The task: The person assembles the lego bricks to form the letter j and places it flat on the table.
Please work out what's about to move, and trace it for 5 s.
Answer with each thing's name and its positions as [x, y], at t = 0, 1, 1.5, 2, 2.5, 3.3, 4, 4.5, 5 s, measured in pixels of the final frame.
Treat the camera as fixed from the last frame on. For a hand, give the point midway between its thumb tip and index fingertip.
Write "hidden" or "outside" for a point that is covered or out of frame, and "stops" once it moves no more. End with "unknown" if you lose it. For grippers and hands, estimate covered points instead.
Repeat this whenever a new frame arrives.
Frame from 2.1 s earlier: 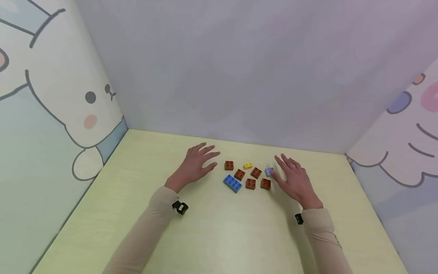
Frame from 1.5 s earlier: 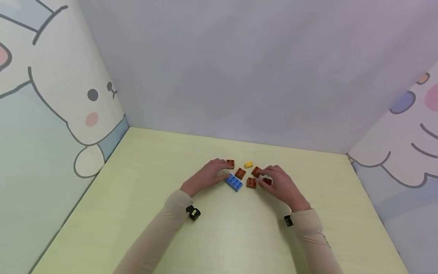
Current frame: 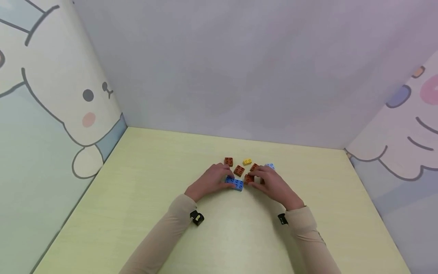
brown square lego brick: [229, 161] [229, 161] [229, 161] [229, 161] [229, 161] [229, 162] [229, 162] [229, 164] [231, 170]
left hand: [235, 186] [235, 187] [236, 187] [235, 187] [236, 187] [231, 165] [232, 166] [232, 168] [235, 173]

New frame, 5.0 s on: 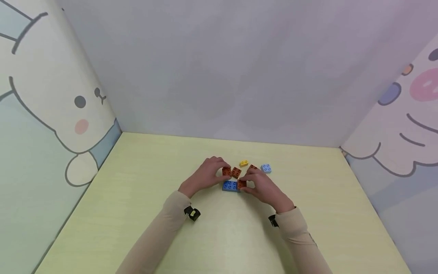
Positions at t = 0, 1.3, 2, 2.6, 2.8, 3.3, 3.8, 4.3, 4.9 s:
brown square lego brick: [227, 172] [223, 182] [223, 184] [225, 183] stops
brown square lego brick: [236, 173] [236, 173] [236, 173] [236, 173] [236, 173] [237, 172] [239, 171] [245, 171] [246, 174]
left hand: [231, 175] [227, 186] [228, 187] [235, 187] [238, 188] stops
right hand: [241, 189] [240, 188] [241, 189] [243, 174] [240, 173] [238, 172] [240, 173] [249, 173] [248, 178]

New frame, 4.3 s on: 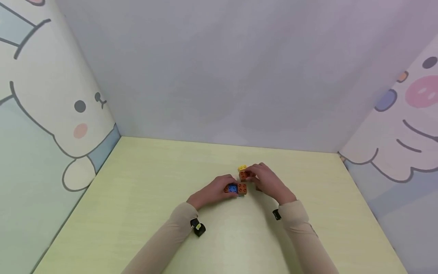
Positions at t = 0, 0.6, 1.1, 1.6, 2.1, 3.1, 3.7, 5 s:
brown square lego brick: [244, 176] [244, 179] [243, 185] [243, 185] [243, 185] [243, 186] [243, 187] hidden
right hand: [247, 178] [246, 182] [245, 188] [244, 190] [244, 191] [243, 191] [257, 188] [260, 188]

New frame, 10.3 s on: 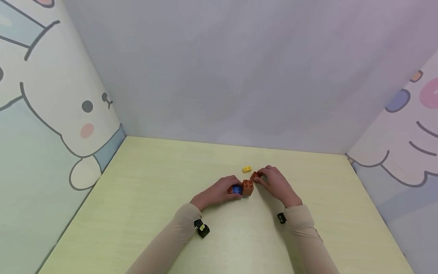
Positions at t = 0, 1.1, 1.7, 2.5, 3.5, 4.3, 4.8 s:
brown square lego brick: [256, 177] [258, 176] [252, 176] [249, 182] stops
right hand: [257, 180] [260, 177] [255, 179] [251, 184] [250, 185] [250, 186] [253, 181]

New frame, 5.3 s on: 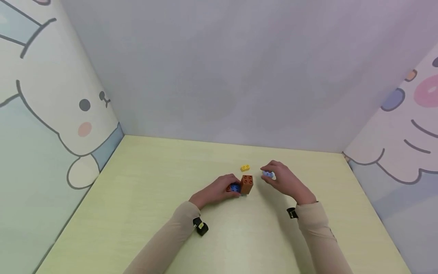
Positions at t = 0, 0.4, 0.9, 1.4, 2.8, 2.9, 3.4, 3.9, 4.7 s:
light blue square lego brick: [268, 174] [268, 174] [268, 173] [266, 175] [253, 174] [251, 175] [250, 177] stops
right hand: [263, 176] [268, 174] [268, 176] [268, 177] [253, 178] [252, 179] [248, 182] stops

